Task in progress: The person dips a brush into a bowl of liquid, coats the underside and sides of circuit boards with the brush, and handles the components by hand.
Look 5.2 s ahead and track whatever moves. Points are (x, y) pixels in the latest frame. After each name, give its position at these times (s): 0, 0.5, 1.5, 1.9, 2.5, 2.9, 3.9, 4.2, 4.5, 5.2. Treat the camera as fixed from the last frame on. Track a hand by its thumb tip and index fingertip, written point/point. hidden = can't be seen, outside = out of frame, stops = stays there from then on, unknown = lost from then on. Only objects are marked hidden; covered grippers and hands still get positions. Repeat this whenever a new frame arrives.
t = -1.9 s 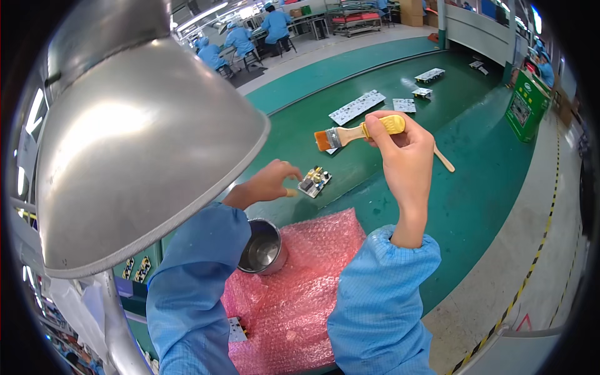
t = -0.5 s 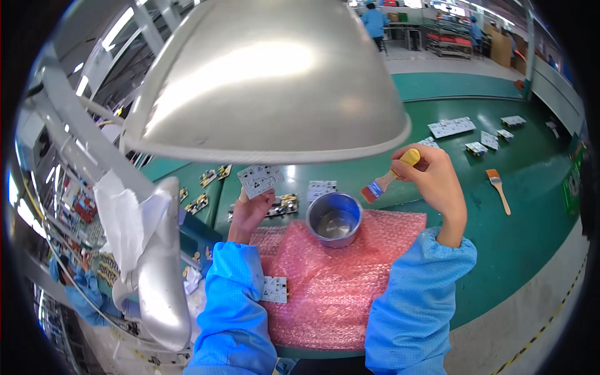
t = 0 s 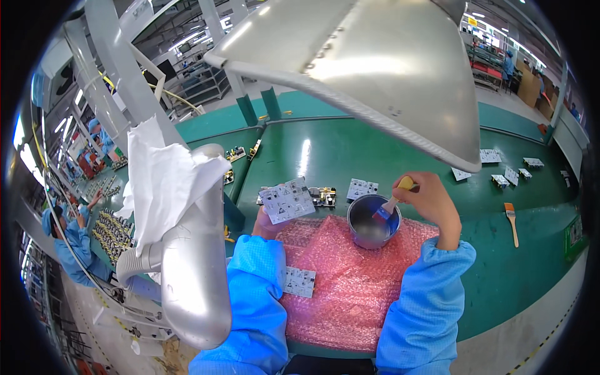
brush with yellow grip: (394, 201) (389, 202) (393, 186) (405, 186) hidden hidden hidden hidden hidden hidden
small white circuit board: (287, 200) (286, 173) (302, 169) (316, 168) (306, 178) hidden hidden hidden hidden hidden
left hand: (262, 209)/(284, 184) (264, 179)/(283, 167) (283, 178)/(296, 170) (295, 175)/(311, 166) (289, 170)/(300, 164) (329, 192)/(337, 178) (322, 185)/(331, 174) (317, 182)/(330, 173) (311, 182)/(325, 173) (323, 192)/(327, 178)
right hand: (399, 192)/(402, 189) (392, 195)/(397, 191) (398, 177)/(401, 177) (402, 178)/(404, 173) (430, 173)/(436, 157) (411, 180)/(417, 168) (418, 183)/(427, 169) (406, 182)/(412, 171) (410, 185)/(416, 174) (405, 186)/(409, 172)

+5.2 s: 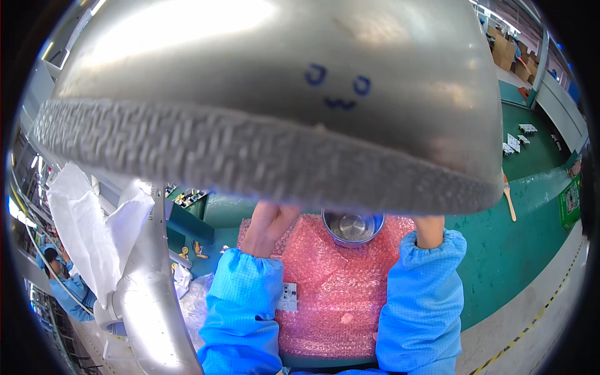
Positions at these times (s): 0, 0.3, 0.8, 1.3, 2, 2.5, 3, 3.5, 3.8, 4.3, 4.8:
brush with yellow grip: hidden hidden hidden hidden hidden (427, 143) (401, 157) (396, 159) (393, 163) (378, 171) (366, 196)
long circuit board panel: (310, 190) (310, 190) (310, 190) (310, 190) (310, 190) (310, 190) (331, 184) (267, 192) (281, 189) (294, 185) (254, 187)
left hand: (290, 192)/(293, 176) (272, 177)/(284, 168) (280, 177)/(290, 170) (283, 178)/(291, 171) (272, 168)/(286, 168) (295, 159)/(294, 157) (300, 194)/(301, 182) (228, 190)/(229, 188) (298, 189)/(279, 187) (315, 179)/(287, 177) (260, 168)/(258, 172)
right hand: (385, 175)/(388, 157) (378, 181)/(378, 165) (375, 178)/(374, 167) (379, 175)/(382, 159) (405, 145)/(411, 134) (418, 136)/(418, 134) (412, 142)/(414, 131) (408, 144)/(409, 132) (402, 150)/(404, 136) (392, 154)/(393, 138) (368, 182)/(371, 170)

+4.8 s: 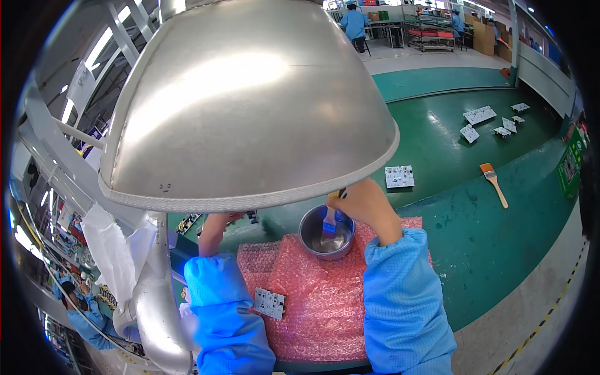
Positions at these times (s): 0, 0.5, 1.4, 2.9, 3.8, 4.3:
left hand: (243, 199)/(245, 203) (201, 198)/(221, 184) (195, 200)/(215, 180) (235, 207)/(258, 194) (244, 205)/(271, 191) (227, 201)/(257, 183)
right hand: (332, 199)/(334, 188) (335, 203)/(337, 191) (369, 179)/(371, 162) (346, 175)/(347, 162) (343, 184)/(345, 170) (370, 158)/(369, 146)

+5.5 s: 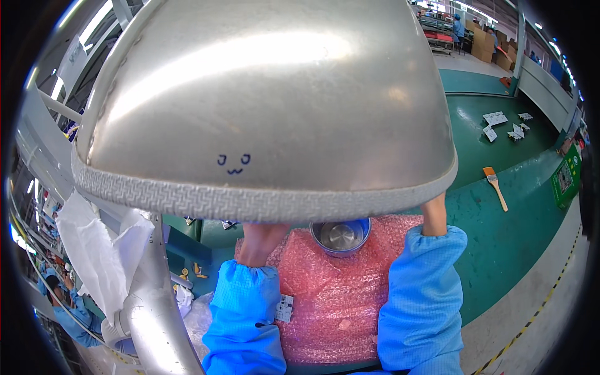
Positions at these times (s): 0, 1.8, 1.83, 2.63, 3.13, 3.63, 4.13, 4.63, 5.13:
left hand: (242, 189)/(276, 178) (235, 189)/(261, 174) (233, 189)/(260, 173) (237, 188)/(267, 171) (251, 189)/(276, 176) (260, 192)/(281, 180) (258, 192)/(276, 180) (246, 190)/(271, 174) (293, 169)/(305, 160)
right hand: (404, 146)/(403, 137) (368, 173)/(373, 146) (369, 176)/(372, 148) (358, 188)/(358, 163) (346, 190)/(350, 165) (334, 205)/(334, 188) (338, 215)/(337, 192) (377, 157)/(378, 145) (428, 140)/(424, 139)

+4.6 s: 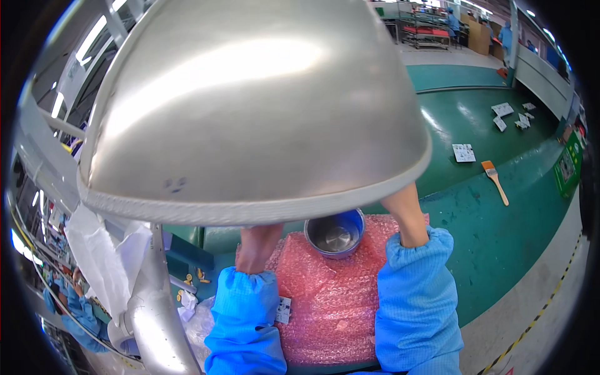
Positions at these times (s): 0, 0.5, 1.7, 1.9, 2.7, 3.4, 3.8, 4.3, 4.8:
brush with yellow grip: hidden (415, 146) (434, 154) (431, 154) (438, 154) (436, 158) (457, 146) (453, 149) (451, 151)
long circuit board panel: hidden (342, 185) (419, 168) stops
small white circuit board: hidden hidden hidden hidden (390, 146) (409, 142) stops
left hand: (249, 198)/(273, 182) (294, 176)/(307, 166) (356, 142)/(352, 138) (357, 146)/(353, 143) (362, 145)/(361, 145) (360, 143)/(359, 141) stops
right hand: (368, 162)/(370, 150) (419, 142)/(416, 141) (437, 151)/(437, 145) (436, 152)/(437, 146) (443, 151)/(443, 146) (440, 155)/(440, 149) (466, 143)/(463, 140) (463, 143)/(460, 142) (458, 144)/(455, 138)

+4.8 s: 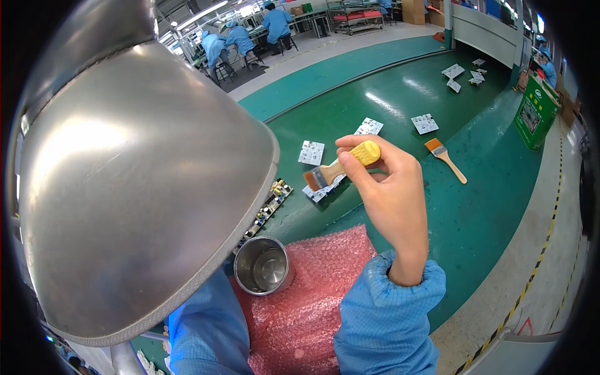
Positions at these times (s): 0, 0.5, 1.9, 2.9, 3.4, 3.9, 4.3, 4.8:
brush with yellow grip: (340, 166) (326, 174) hidden hidden (405, 302) (404, 261) (361, 305) (334, 352)
small white circuit board: (311, 153) (311, 153) (324, 144) (380, 244) (435, 240) (436, 203) (394, 245) (374, 300)
small white circuit board: hidden hidden (193, 321) (212, 334) (220, 349) outside outside hidden
left hand: (269, 164)/(269, 158) (220, 190)/(222, 182) (213, 340)/(194, 325) (228, 355)/(210, 344) (233, 367)/(216, 359) outside outside outside
right hand: (348, 154)/(346, 146) (329, 158)/(326, 157) (334, 158)/(322, 137) (396, 299)/(343, 235) (488, 263)/(400, 240) (434, 239)/(403, 188) (354, 297)/(330, 240) (324, 355)/(303, 302)

